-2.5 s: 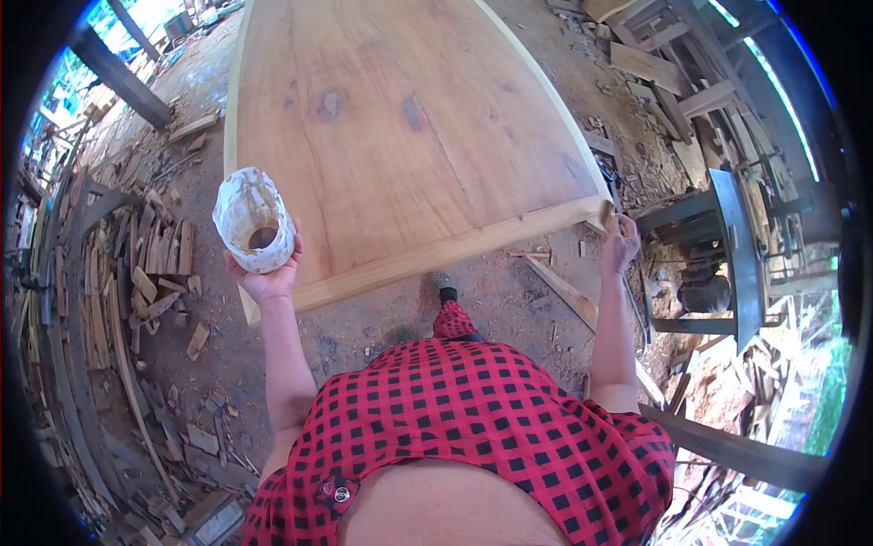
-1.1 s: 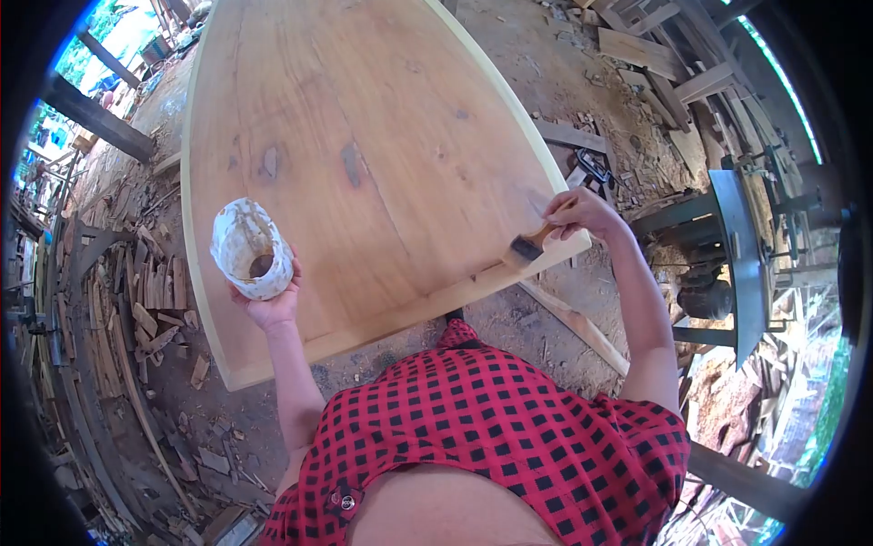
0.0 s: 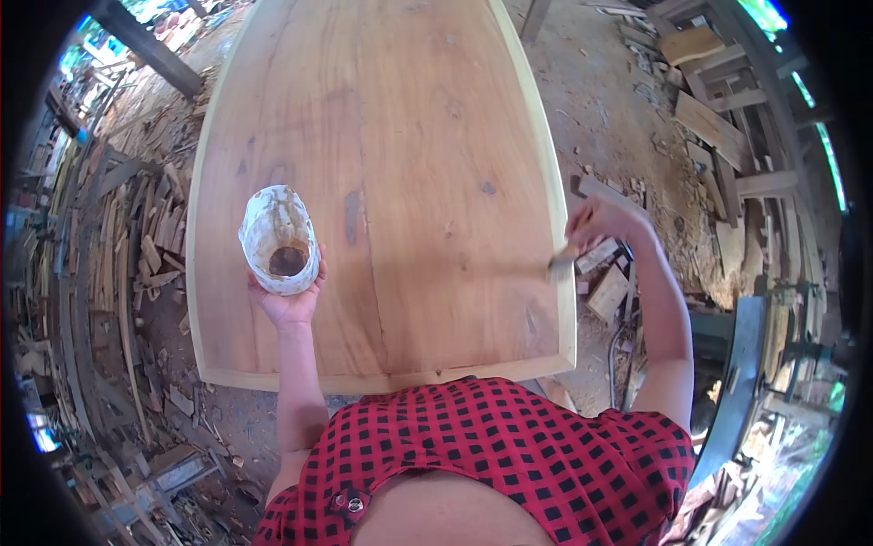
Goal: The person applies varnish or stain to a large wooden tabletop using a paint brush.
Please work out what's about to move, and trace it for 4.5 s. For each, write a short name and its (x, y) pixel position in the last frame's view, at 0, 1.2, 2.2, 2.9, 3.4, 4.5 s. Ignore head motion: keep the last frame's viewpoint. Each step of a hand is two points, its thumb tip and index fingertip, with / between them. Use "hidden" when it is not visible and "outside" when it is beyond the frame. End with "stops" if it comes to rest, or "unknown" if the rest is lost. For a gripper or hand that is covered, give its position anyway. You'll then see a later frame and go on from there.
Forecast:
white plastic container: (280, 240) (199, 342) (160, 444) (117, 348) (105, 275) (155, 95)
wooden-handled paint brush: (567, 255) (417, 209) (206, 290) (160, 284) (209, 203) (276, 135)
left hand: (248, 270)/(283, 236) (183, 373)/(202, 334) (163, 466)/(164, 439) (106, 364)/(121, 339) (89, 288)/(114, 271) (135, 96)/(164, 93)
right hand: (578, 239)/(572, 234) (405, 209)/(414, 205) (208, 287)/(211, 281) (159, 277)/(162, 270) (204, 206)/(213, 201) (264, 151)/(272, 147)

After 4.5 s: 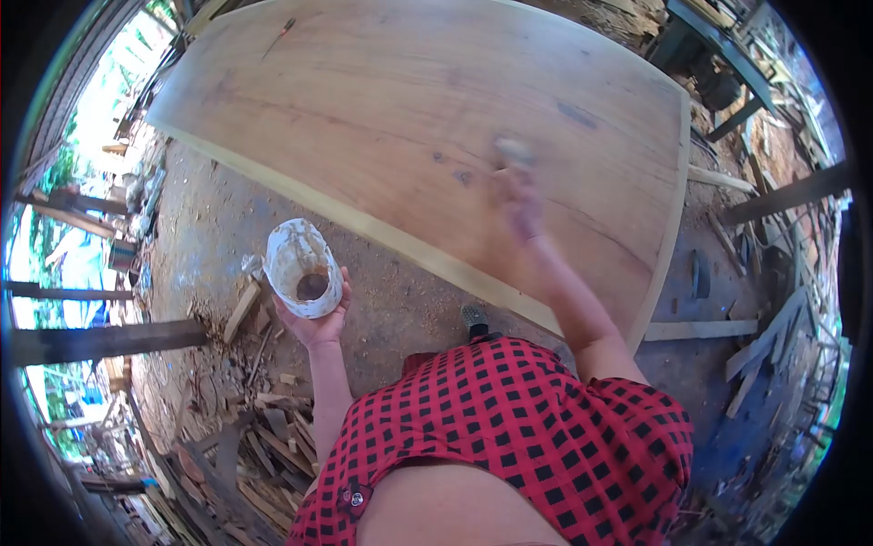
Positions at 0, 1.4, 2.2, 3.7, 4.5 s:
white plastic container: (303, 269) (283, 153) (278, 199) (285, 238) hidden
wooden-handled paint brush: (511, 160) (405, 206) (351, 283) (506, 281) (416, 276)
left hand: (275, 294)/(307, 261) (252, 162)/(293, 155) (241, 213)/(286, 196) (253, 254)/(294, 234) unknown
right hand: (515, 177)/(514, 171) (426, 221)/(425, 216) (353, 289)/(358, 286) (490, 285)/(489, 277) (417, 291)/(415, 282)

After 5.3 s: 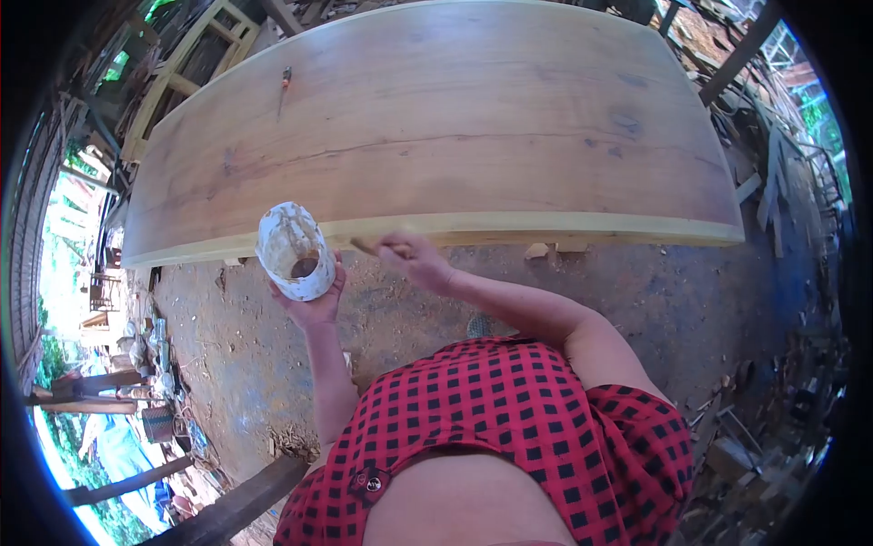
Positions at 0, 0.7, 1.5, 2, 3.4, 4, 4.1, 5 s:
white plastic container: (296, 251) (295, 248) (300, 251) (282, 261) (275, 247) (271, 245) stops
wooden-handled paint brush: (378, 248) (620, 233) (704, 229) (444, 271) (401, 217) (619, 93) (580, 85) (656, 128)
left hand: (269, 280)/(301, 246) (266, 277)/(302, 242) (271, 282)/(306, 240) (255, 304)/(287, 251) (254, 279)/(279, 239) (248, 276)/(273, 238) (247, 279)/(273, 239) (243, 275)/(276, 232)
right hand: (384, 247)/(382, 242) (610, 241)/(610, 233) (703, 227)/(703, 223) (470, 279)/(463, 271) (412, 240)/(408, 236) (616, 90)/(616, 91) (574, 86)/(574, 84) (650, 128)/(655, 123)

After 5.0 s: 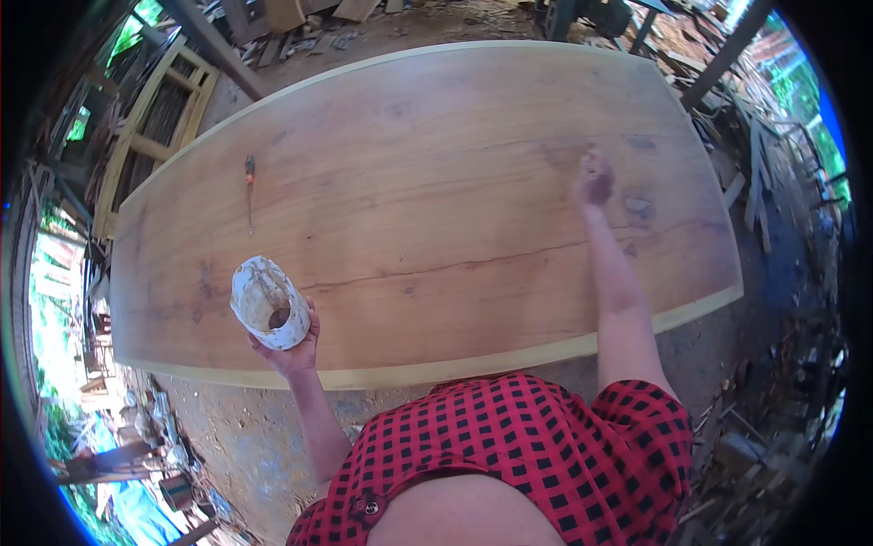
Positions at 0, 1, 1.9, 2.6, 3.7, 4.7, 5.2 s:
white plastic container: (270, 303) hidden hidden (199, 337) hidden (142, 346) (140, 367)
wooden-handled paint brush: (592, 157) (651, 375) (786, 243) (813, 174) hidden (727, 263) (294, 231)
right hand: (587, 158)/(590, 153) (656, 398)/(659, 382) (793, 265)/(786, 248) (809, 171)/(809, 163) unknown

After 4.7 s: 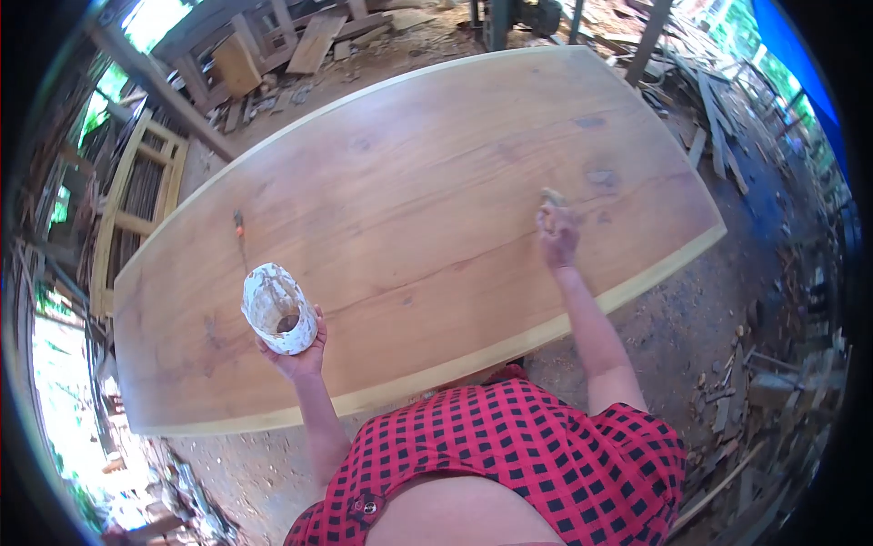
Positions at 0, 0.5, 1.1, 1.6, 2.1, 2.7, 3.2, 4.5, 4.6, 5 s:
white plastic container: (280, 308) (249, 349) (242, 362) (241, 349) (248, 341) (250, 337) (243, 343) (190, 388) (183, 397) (170, 415)
wooden-handled paint brush: (552, 203) (366, 239) (318, 365) (381, 262) (437, 233) (497, 302) (440, 353) (362, 222) (343, 220) (221, 375)
left hand: (260, 338)/(283, 304) (237, 375)/(253, 342) (231, 389)/(244, 353) (230, 376)/(247, 341) (235, 369)/(253, 333) (235, 370)/(255, 326) (224, 379)/(249, 331) (182, 411)/(195, 382) (175, 421)/(187, 392) (165, 438)/(173, 409)
right hand: (541, 213)/(545, 209) (374, 237)/(372, 234) (321, 361)/(320, 361) (388, 285)/(383, 280) (430, 249)/(428, 241) (528, 299)/(525, 292) (453, 377)/(452, 369) (356, 227)/(358, 218) (339, 222)/(341, 213) (226, 380)/(220, 377)

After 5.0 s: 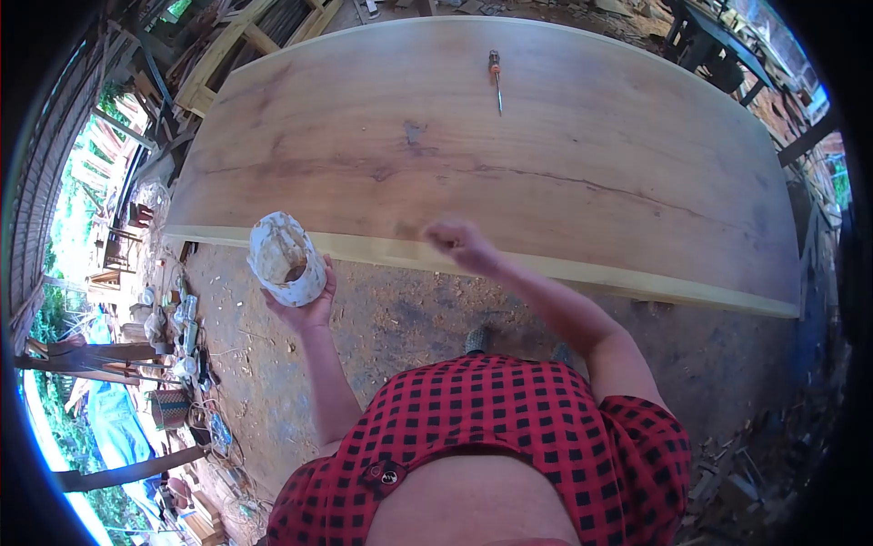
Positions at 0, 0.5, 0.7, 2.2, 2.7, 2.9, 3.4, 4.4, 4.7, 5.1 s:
white plastic container: (286, 258) (299, 240) (304, 228) (328, 198) (351, 173) (346, 180) (344, 166) (228, 188) (234, 179) (238, 175)
wooden-handled paint brush: (427, 235) (527, 188) (422, 281) (562, 173) (660, 128) (661, 119) (496, 150) (419, 91) (334, 152) (429, 135)
left hand: (262, 287)/(292, 253) (271, 266)/(305, 237) (277, 254)/(314, 222) (299, 221)/(335, 192) (327, 189)/(353, 172) (322, 196)/(346, 182) (317, 180)/(346, 169) (204, 208)/(233, 186) (212, 196)/(241, 176) (214, 190)/(244, 170)
right hand: (433, 243)/(424, 237) (529, 190)/(526, 188) (435, 284)/(432, 279) (563, 179)/(556, 175) (660, 129)/(659, 128) (656, 114)/(658, 114) (509, 150)/(505, 148) (416, 94)/(419, 94) (340, 163)/(337, 161) (453, 135)/(453, 133)

